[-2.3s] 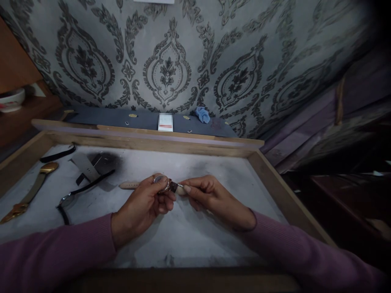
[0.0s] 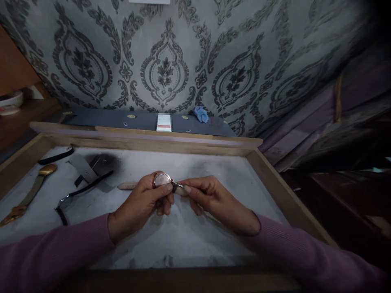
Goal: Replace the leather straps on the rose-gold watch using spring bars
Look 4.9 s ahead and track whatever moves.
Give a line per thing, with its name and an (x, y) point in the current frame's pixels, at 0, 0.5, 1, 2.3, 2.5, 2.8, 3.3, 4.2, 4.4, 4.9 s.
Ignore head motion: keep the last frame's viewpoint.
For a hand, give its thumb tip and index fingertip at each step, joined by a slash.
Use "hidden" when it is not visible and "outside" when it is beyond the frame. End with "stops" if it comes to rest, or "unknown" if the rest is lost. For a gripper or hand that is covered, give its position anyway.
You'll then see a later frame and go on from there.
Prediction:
left hand: (177, 184)/(171, 188) (178, 183)/(172, 186) (179, 183)/(172, 187) (177, 183)/(172, 191) (177, 183)/(172, 190) (177, 183)/(171, 189) (176, 183)/(170, 190) (177, 184)/(169, 195) (177, 186)/(169, 197) (180, 183)/(172, 191)
right hand: (181, 189)/(167, 191) (180, 191)/(167, 196) (181, 189)/(168, 192) (183, 186)/(169, 186) (183, 187)/(169, 187) (184, 186)/(169, 186) (182, 186)/(169, 185) (182, 189)/(169, 187) (182, 189)/(167, 188) (187, 187)/(170, 183)

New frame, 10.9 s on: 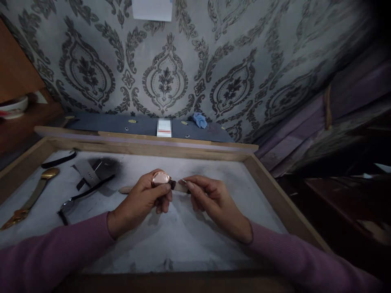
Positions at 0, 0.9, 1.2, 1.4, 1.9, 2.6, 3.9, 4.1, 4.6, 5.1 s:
rose-gold watch with buckle strap: (161, 179) (163, 181) (163, 181) (163, 181) (163, 182) (164, 186) (181, 176) (183, 175) (184, 175) (189, 181)
small metal pin tool: (185, 181) (183, 181) (182, 181) (182, 181) (179, 184) hidden hidden hidden (183, 157) (194, 164)
left hand: (175, 185)/(169, 190) (176, 188)/(170, 193) (173, 184)/(171, 188) (172, 186)/(168, 191) (172, 187)/(167, 194) (173, 186)/(169, 194) (179, 173)/(175, 169) (175, 170)/(174, 165) (177, 200)/(197, 199) (179, 208)/(179, 211)
right hand: (187, 184)/(177, 186) (192, 180)/(179, 175) (182, 187)/(174, 189) (179, 190)/(181, 198) (179, 189)/(182, 198) (183, 187)/(182, 191) (201, 183)/(201, 187) (202, 187)/(205, 193) (187, 169)/(175, 165) (197, 177)/(185, 177)

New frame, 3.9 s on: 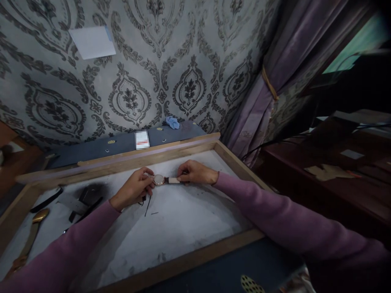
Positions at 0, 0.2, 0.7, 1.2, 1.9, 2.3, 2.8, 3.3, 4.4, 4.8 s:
rose-gold watch with buckle strap: (159, 180) (161, 178) (161, 178) (166, 181) (171, 195) (164, 190) stops
long beige leather strap with holes: (142, 199) (142, 199) (142, 199) (142, 199) hidden hidden (133, 200) (138, 203) (174, 181) (173, 182)
small metal pin tool: hidden hidden (159, 163) (170, 165) (180, 179) (175, 177) (173, 179) (171, 181) (178, 178) (178, 179)
left hand: (157, 178)/(155, 175) (154, 176)/(153, 172) (160, 201)/(178, 195) (162, 208)/(165, 210) (146, 206)/(155, 197) (141, 189)/(147, 185) (129, 203)/(128, 202) (134, 202)/(134, 207) (148, 215)/(149, 224) (152, 208)/(151, 215)
right hand: (179, 180)/(179, 183) (180, 183)/(183, 188) (165, 172)/(155, 172) (175, 176)/(165, 179) (182, 191)/(172, 193) (176, 190)/(167, 191) (175, 185)/(169, 186) (171, 189)/(164, 181) (172, 186)/(177, 189) (170, 187)/(174, 191)

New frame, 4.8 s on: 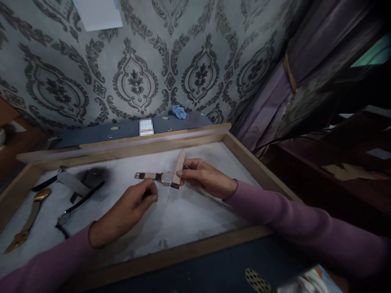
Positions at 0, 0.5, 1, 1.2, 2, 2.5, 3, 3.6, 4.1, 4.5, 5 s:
long beige leather strap with holes: (179, 169) (176, 170) (173, 174) (173, 174) (172, 175) (169, 178) (168, 175) (172, 168) (167, 174) (167, 197) (178, 211)
small metal pin tool: (186, 166) (183, 168) (181, 171) (181, 171) (180, 172) (178, 174) (178, 174) (182, 168) hidden hidden hidden
left hand: (156, 194)/(155, 201) (166, 193)/(169, 194) (166, 193)/(167, 197) (166, 195)/(167, 198) (165, 196)/(165, 199) (166, 199)/(165, 203) (166, 196)/(164, 196) (167, 189)/(166, 185) (169, 194)/(164, 195) (158, 203)/(158, 207) (157, 197)/(160, 198)
right hand: (176, 174)/(181, 178) (173, 178)/(174, 179) (172, 180)/(174, 183) (171, 182)/(174, 185) (170, 183)/(174, 186) (167, 184)/(169, 186) (164, 188)/(170, 187) (167, 173)/(173, 179) (163, 176)/(174, 181) (174, 185)/(164, 184) (160, 205)/(167, 208)

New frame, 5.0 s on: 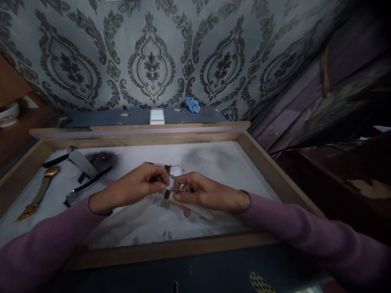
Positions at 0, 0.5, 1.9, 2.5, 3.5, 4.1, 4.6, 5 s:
long beige leather strap with holes: (189, 206) (188, 194) (184, 196) (189, 192) (208, 174) (209, 178) stops
left hand: (167, 189)/(169, 190) (171, 171)/(168, 168) (170, 167)/(168, 166) (171, 167)/(169, 175) (164, 164)/(166, 165) (179, 173)/(175, 169) stops
right hand: (170, 198)/(176, 201) (174, 175)/(176, 177) (172, 177)/(176, 177) (176, 174)/(180, 172) (190, 167)/(193, 172) (191, 174)/(194, 178) stops

